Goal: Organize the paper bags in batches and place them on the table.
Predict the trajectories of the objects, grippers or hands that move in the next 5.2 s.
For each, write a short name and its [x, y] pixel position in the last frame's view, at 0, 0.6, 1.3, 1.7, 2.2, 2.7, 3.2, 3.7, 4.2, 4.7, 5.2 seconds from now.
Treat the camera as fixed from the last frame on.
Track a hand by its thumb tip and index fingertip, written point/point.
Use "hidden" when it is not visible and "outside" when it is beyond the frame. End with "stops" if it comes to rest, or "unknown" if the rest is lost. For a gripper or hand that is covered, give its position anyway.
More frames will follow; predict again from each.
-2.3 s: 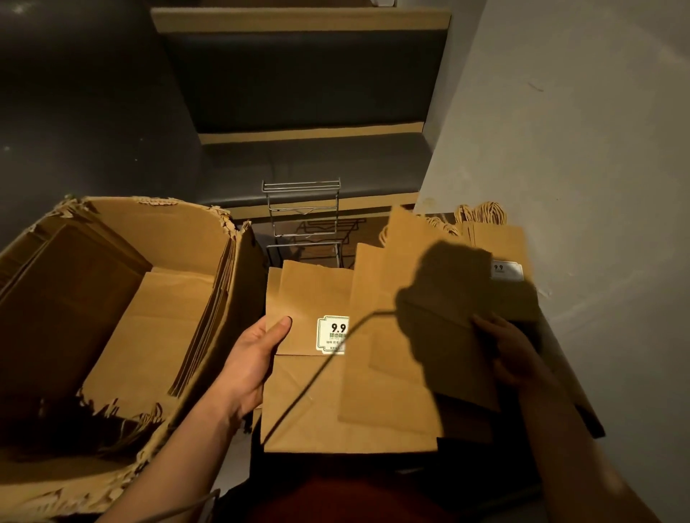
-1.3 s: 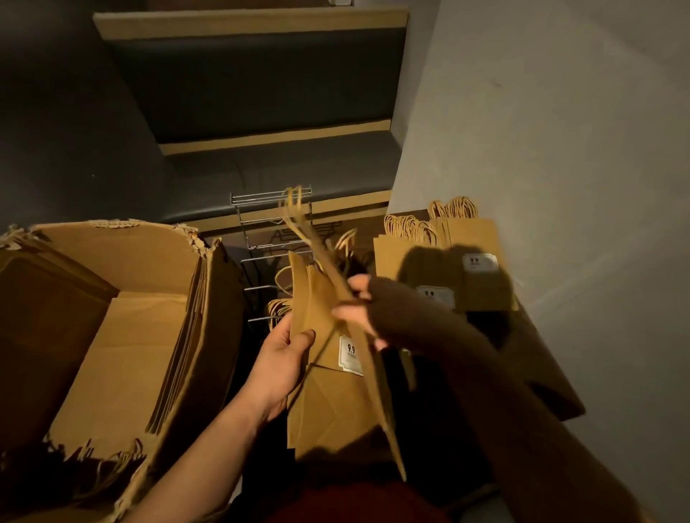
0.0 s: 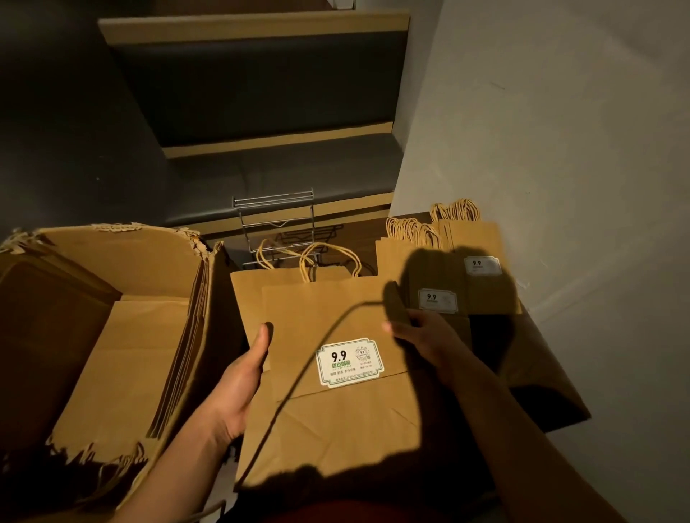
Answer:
stack of brown paper bags: [345, 377] [352, 374] [345, 375] [349, 377] [360, 348] [342, 347] [364, 336] [363, 349] [359, 324] [320, 337] [318, 364]
left hand: [271, 326]/[307, 335] [293, 360]/[301, 346] [300, 349]/[321, 346] [287, 343]/[318, 349] [286, 335]/[293, 322] [278, 312]/[301, 311] [266, 306]/[291, 308] [258, 298]/[303, 302] [320, 328]/[315, 301] [294, 363]/[287, 340] [287, 369]/[267, 332]
right hand: [382, 325]/[384, 328] [425, 311]/[417, 305] [389, 331]/[381, 327] [408, 333]/[401, 319] [444, 306]/[433, 296] [405, 318]/[395, 311] [446, 299]/[434, 289] [415, 313]/[405, 297] [407, 305]/[405, 289] [375, 346]/[369, 332] [359, 351]/[367, 308]

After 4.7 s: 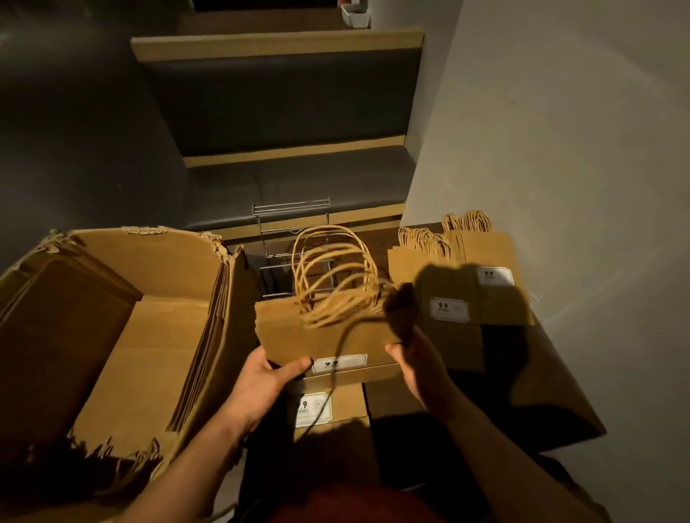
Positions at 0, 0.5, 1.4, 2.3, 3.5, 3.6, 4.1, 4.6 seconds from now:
stack of brown paper bags: [334, 340] [333, 366] [322, 416] [328, 414] [342, 380] [341, 387] [356, 394] [344, 406]
left hand: [308, 364]/[303, 342] [303, 369]/[284, 333] [287, 428]/[279, 423] [300, 416]/[293, 407] [314, 413]/[316, 388] [313, 420]/[314, 389] [325, 397]/[330, 345] [312, 440]/[320, 383]
right hand: [388, 350]/[382, 336] [372, 355]/[380, 313] [352, 409]/[363, 393] [351, 417]/[367, 400] [375, 415]/[382, 383] [365, 434]/[382, 392] [373, 436]/[378, 438] [341, 456]/[334, 454]

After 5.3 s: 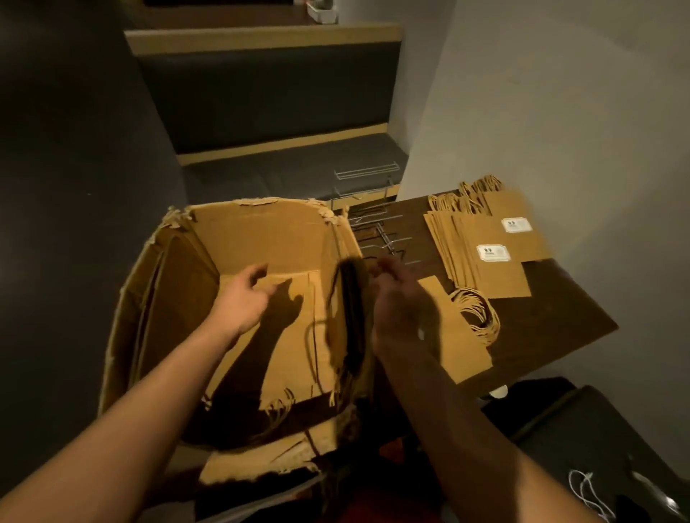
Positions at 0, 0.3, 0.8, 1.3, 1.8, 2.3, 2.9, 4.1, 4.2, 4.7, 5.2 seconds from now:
batch of brown paper bags: [275, 345] [275, 345] [255, 335] [231, 308] [243, 314] [218, 316] [214, 326] [209, 316] [204, 319] [274, 313] [239, 317]
left hand: [272, 284]/[263, 265] [230, 359]/[222, 363] [240, 367]/[227, 369] [252, 305]/[248, 306] [239, 332]/[249, 296] [226, 344]/[198, 291] [225, 308]/[218, 295] [219, 309]/[213, 286] [213, 317]/[200, 267] [261, 301]/[275, 285] [244, 310]/[246, 291]
right hand: [373, 273]/[364, 261] [277, 323]/[278, 325] [300, 344]/[316, 334] [235, 347]/[232, 334] [254, 348]/[264, 338] [294, 344]/[303, 333] [237, 331]/[228, 329] [242, 330]/[231, 315] [262, 309]/[258, 291] [332, 288]/[329, 273] [324, 282]/[331, 255]

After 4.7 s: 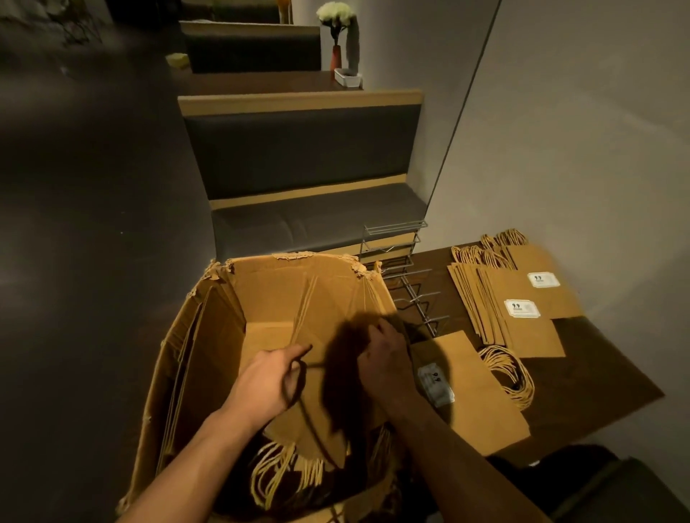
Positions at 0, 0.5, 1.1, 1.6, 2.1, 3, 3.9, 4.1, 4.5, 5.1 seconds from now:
batch of brown paper bags: [313, 372] [276, 373] [339, 367] [344, 369] [314, 356] [359, 331] [472, 300] [487, 299] [497, 301] [501, 310]
left hand: [303, 360]/[314, 342] [281, 367]/[283, 345] [352, 360]/[345, 342] [361, 356]/[359, 344] [290, 360]/[260, 308] [301, 330]/[312, 324] [433, 296]/[439, 292] [440, 303]/[440, 294] [462, 291]/[468, 292] [483, 305]/[466, 297]
right hand: [370, 347]/[366, 331] [362, 341]/[368, 312] [371, 331]/[370, 314] [363, 340]/[354, 323] [357, 341]/[360, 341] [429, 301]/[427, 306] [531, 277]/[523, 283] [545, 274]/[542, 279] [525, 287]/[517, 288] [537, 295]/[526, 295]

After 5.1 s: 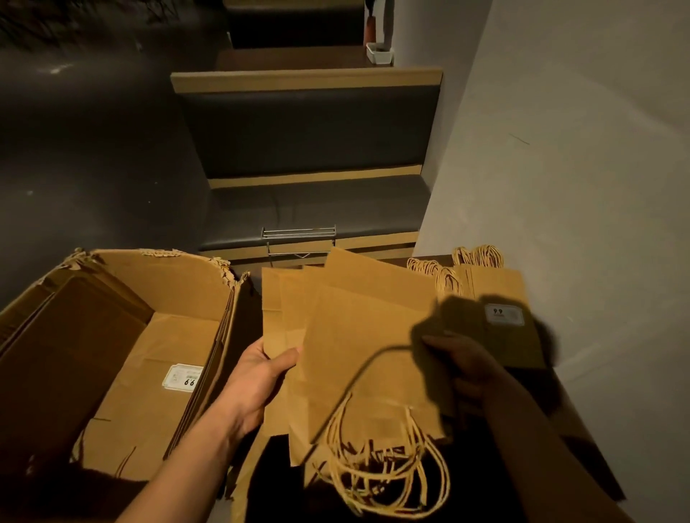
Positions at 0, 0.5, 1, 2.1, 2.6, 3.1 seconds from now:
batch of brown paper bags: [356, 356] [370, 342] [367, 341] [344, 327] [346, 336] [342, 277]
left hand: [306, 350]/[306, 334] [277, 335]/[290, 325] [299, 347]/[312, 333] [304, 320]/[307, 301] [305, 318]/[313, 309] [289, 316]/[292, 283]
right hand: [425, 343]/[416, 340] [466, 335]/[443, 329] [437, 305]/[432, 305] [418, 258]/[403, 244] [382, 302]/[386, 284] [390, 279]/[403, 290]

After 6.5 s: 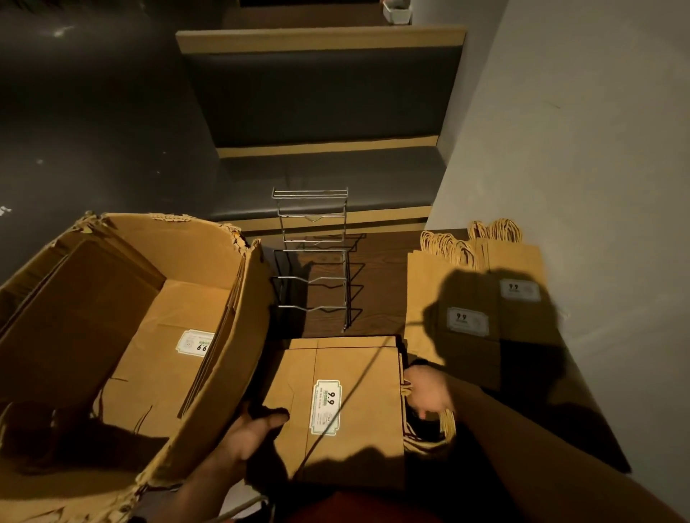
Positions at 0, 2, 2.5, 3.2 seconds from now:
batch of brown paper bags: [336, 408] [341, 403] [347, 393] [347, 393]
metal wire rack: [313, 259] [313, 259] [305, 255] [291, 234]
left hand: [289, 420]/[266, 412] [296, 381]/[276, 369] [295, 303]/[286, 301] [121, 380]/[119, 378]
right hand: [410, 393]/[394, 380] [413, 376]/[408, 371] [336, 311]/[338, 295] unknown

